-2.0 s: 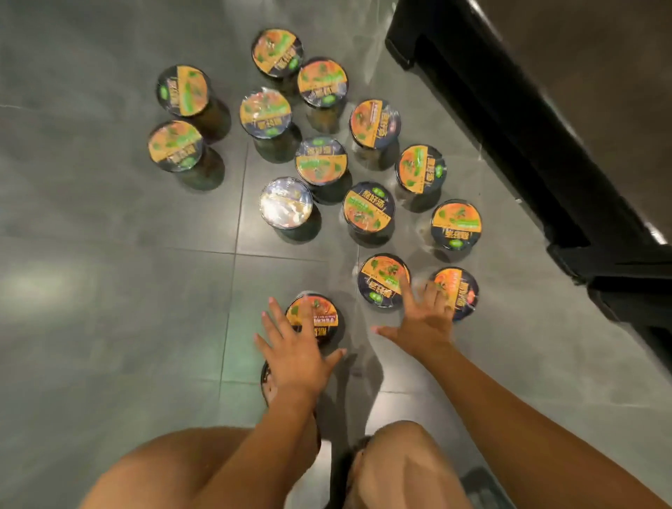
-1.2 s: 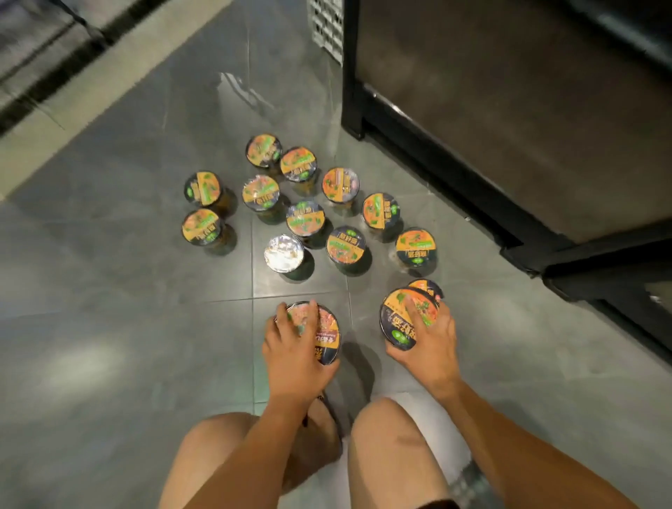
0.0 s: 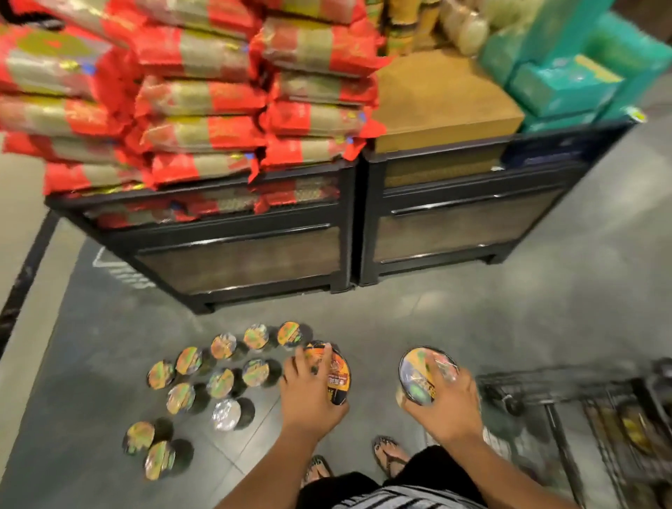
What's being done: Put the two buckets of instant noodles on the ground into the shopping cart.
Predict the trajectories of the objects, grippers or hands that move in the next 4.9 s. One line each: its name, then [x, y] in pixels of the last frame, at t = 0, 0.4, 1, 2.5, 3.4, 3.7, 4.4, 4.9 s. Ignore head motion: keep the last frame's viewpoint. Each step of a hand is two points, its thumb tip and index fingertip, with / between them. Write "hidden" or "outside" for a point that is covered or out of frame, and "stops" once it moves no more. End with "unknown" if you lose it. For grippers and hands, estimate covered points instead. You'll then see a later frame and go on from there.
instant noodle cup with red-logo lid: [321, 373] [420, 378] outside outside outside outside hidden hidden
instant noodle cup with green-logo lid: [427, 377] [529, 451] outside outside outside outside hidden hidden
left hand: [348, 396]/[327, 342] [438, 412]/[439, 350] outside outside outside outside [507, 261]/[474, 235] [425, 348]/[380, 346]
right hand: [402, 397]/[430, 355] [494, 464]/[538, 433] outside outside outside outside [538, 296]/[559, 287] [468, 331]/[461, 300]

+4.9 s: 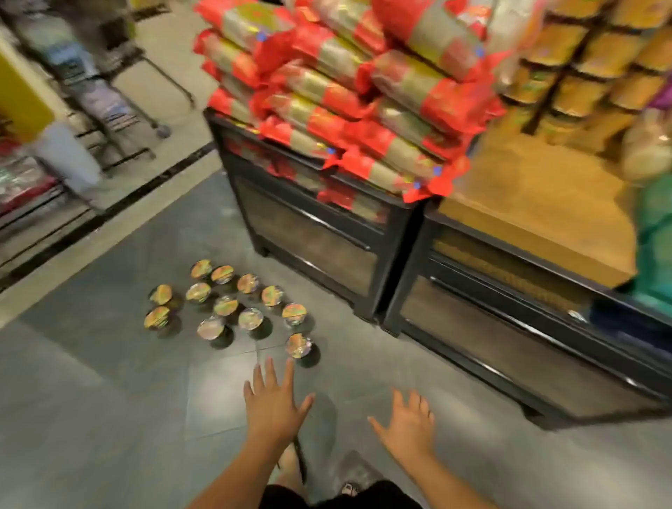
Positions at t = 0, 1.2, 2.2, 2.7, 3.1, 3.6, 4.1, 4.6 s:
instant noodle cup with red-logo lid: [211, 329] [211, 329] [213, 325] [194, 314] [148, 273] [116, 250] [133, 277] [226, 337]
instant noodle cup with green-logo lid: [251, 319] [251, 319] [250, 316] [244, 298] [219, 252] [192, 243] [183, 312] [243, 439]
left hand: [313, 388]/[287, 354] [161, 308]/[140, 298] [228, 329]/[208, 317] [208, 317]/[190, 309] [163, 277]/[144, 269] [135, 258]/[118, 234] [137, 299]/[151, 257] [217, 372]/[255, 319]
right hand: [367, 418]/[395, 393] [207, 288]/[234, 273] [245, 328]/[250, 306] [236, 310]/[245, 287] [207, 266]/[226, 245] [171, 259]/[205, 230] [158, 316]/[211, 300] [219, 417]/[281, 441]

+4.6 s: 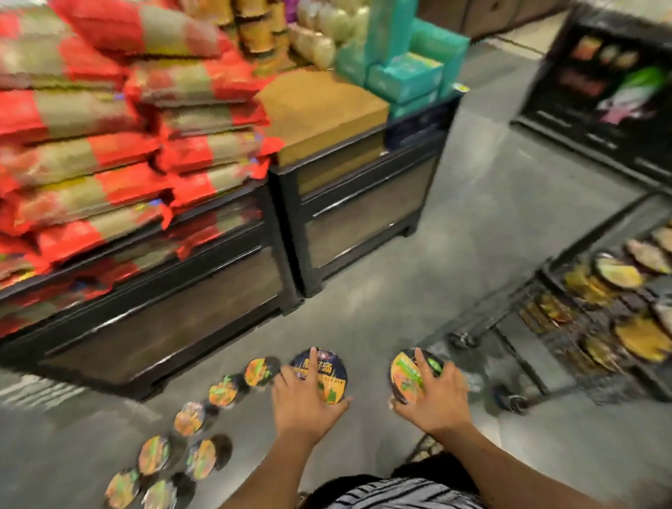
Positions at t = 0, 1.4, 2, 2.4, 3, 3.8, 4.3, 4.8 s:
instant noodle cup with red-logo lid: [318, 377] outside outside outside stops
instant noodle cup with green-logo lid: [416, 376] outside outside outside outside stops
left hand: [352, 392]/[310, 344] outside outside outside outside [408, 224]/[367, 231] [286, 320]/[255, 349] [249, 325]/[227, 371]
right hand: [391, 399]/[421, 347] outside outside outside outside [432, 231]/[444, 224] [314, 296]/[308, 267] [268, 291]/[243, 279]

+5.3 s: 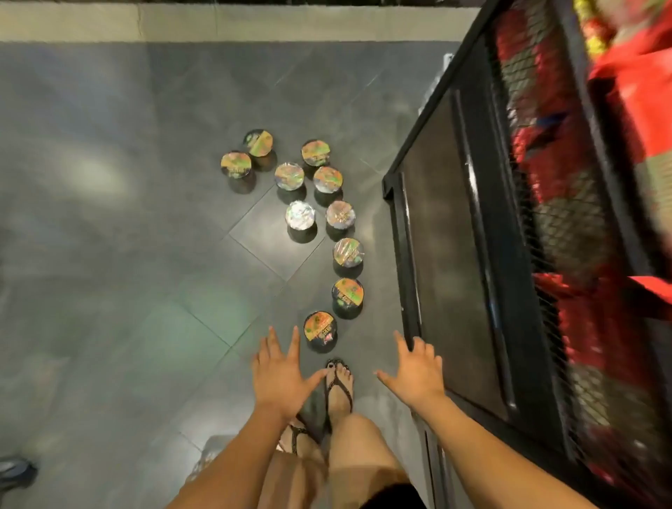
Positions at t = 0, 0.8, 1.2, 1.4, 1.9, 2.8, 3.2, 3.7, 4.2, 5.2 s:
instant noodle cup with red-logo lid: [320, 330] [321, 324] [319, 325] [303, 320] [182, 357] outside hidden hidden hidden hidden
instant noodle cup with green-logo lid: [348, 294] [347, 292] [349, 292] [356, 290] [309, 291] outside hidden hidden hidden hidden
left hand: [327, 363]/[294, 322] [335, 331]/[314, 304] [331, 339]/[317, 312] [319, 333]/[297, 307] [230, 367]/[171, 334] outside unknown
right hand: [374, 366]/[399, 326] [333, 303]/[351, 281] [335, 303]/[351, 282] [340, 304]/[359, 280] [283, 328]/[312, 270] outside unknown

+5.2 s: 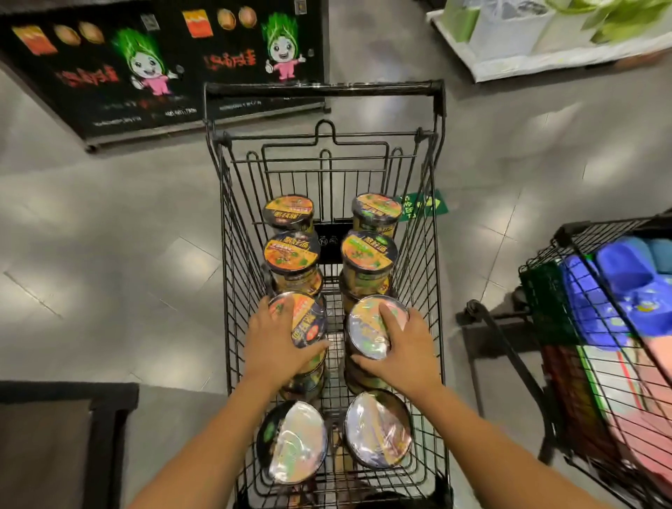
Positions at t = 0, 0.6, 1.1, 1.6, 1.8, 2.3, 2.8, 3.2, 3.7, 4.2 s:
instant noodle cup with red-logo lid: [297, 321] [311, 311] stops
left hand: [329, 338]/[287, 294] [296, 360]/[249, 318] outside unknown
right hand: [354, 354]/[384, 306] [320, 367]/[352, 317] outside outside outside unknown

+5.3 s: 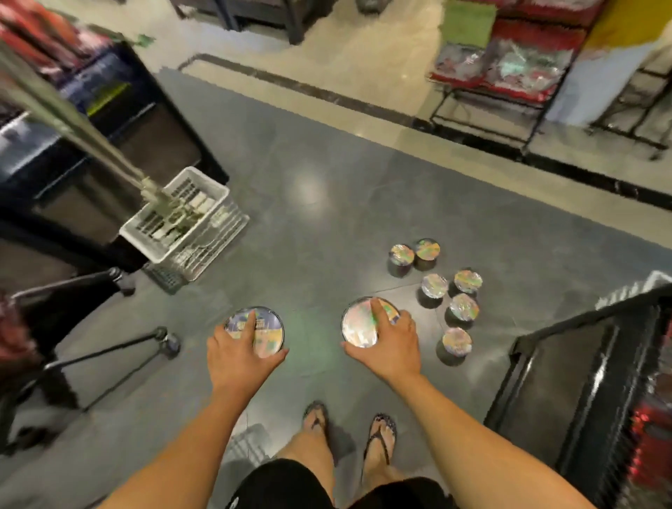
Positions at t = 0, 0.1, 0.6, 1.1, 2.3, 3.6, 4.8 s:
instant noodle cup with green-logo lid: [256, 332] [216, 347] outside outside outside outside hidden
instant noodle cup with green-logo lid: [370, 323] [329, 324] [8, 443] outside outside outside hidden
left hand: [288, 348]/[248, 315] [252, 357]/[207, 329] outside outside outside outside [330, 232]/[320, 205]
right hand: [344, 343]/[373, 299] [308, 351]/[332, 298] [10, 484]/[21, 401] outside outside outside [379, 249]/[424, 241]

